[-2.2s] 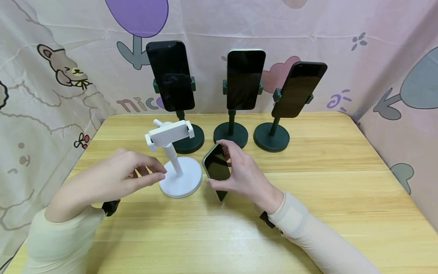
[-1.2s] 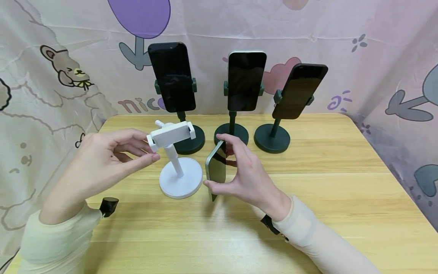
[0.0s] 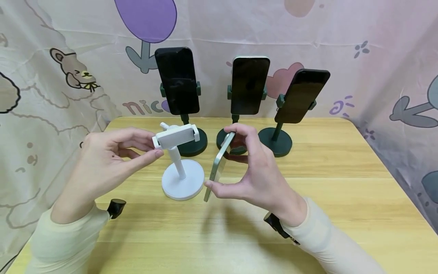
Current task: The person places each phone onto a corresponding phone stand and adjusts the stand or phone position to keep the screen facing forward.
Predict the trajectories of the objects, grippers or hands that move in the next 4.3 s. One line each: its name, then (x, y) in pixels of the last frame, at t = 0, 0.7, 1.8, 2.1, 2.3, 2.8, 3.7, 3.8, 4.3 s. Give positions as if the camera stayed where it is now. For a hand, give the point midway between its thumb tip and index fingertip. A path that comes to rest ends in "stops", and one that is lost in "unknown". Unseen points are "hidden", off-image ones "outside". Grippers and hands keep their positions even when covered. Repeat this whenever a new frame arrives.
phone with pale green edges: (219, 164) (204, 145) (188, 102) (184, 102) (182, 105) (180, 110) stops
right hand: (212, 158) (195, 134) (175, 91) (168, 91) (165, 95) stops

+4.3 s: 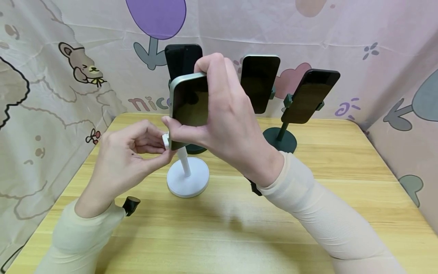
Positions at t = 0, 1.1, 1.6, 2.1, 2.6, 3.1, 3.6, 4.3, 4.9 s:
phone with pale green edges: (190, 109) (186, 110) (182, 113) (181, 119) (182, 120) (182, 125) (181, 127) (183, 130) (182, 131)
right hand: (178, 94) (174, 94) (170, 97) (167, 107) (171, 108) (174, 115) (176, 118) stops

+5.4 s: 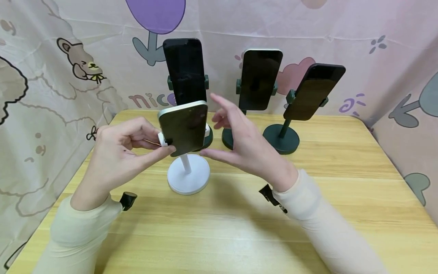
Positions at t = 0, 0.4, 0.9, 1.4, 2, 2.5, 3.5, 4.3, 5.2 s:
phone with pale green edges: (184, 129) (183, 129) (179, 130) (178, 129) (178, 129) (178, 128) (177, 125) stops
left hand: (159, 150) (158, 150) (156, 147) (154, 147) (154, 146) (154, 145) (152, 142) (152, 136) (165, 152)
right hand: (199, 128) (190, 156) (179, 159) (183, 151) (177, 155) (178, 153) (183, 153) (184, 156) (196, 163)

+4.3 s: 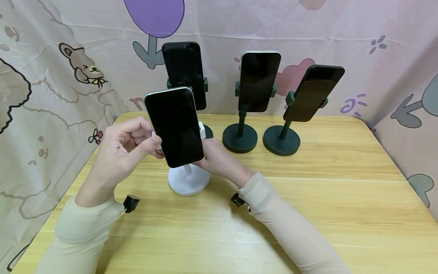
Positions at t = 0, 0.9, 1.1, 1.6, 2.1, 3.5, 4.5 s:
phone with pale green edges: (175, 128) (174, 129) (174, 129) (172, 128) (167, 128) (137, 113) hidden
white phone stand: (188, 170) (188, 170) (189, 171) (187, 169) (183, 168) (161, 154) hidden
left hand: (151, 138) (165, 154) (166, 155) (165, 154) (163, 149) (137, 131) unknown
right hand: (184, 158) (196, 165) (199, 168) (200, 173) (199, 174) (177, 166) unknown

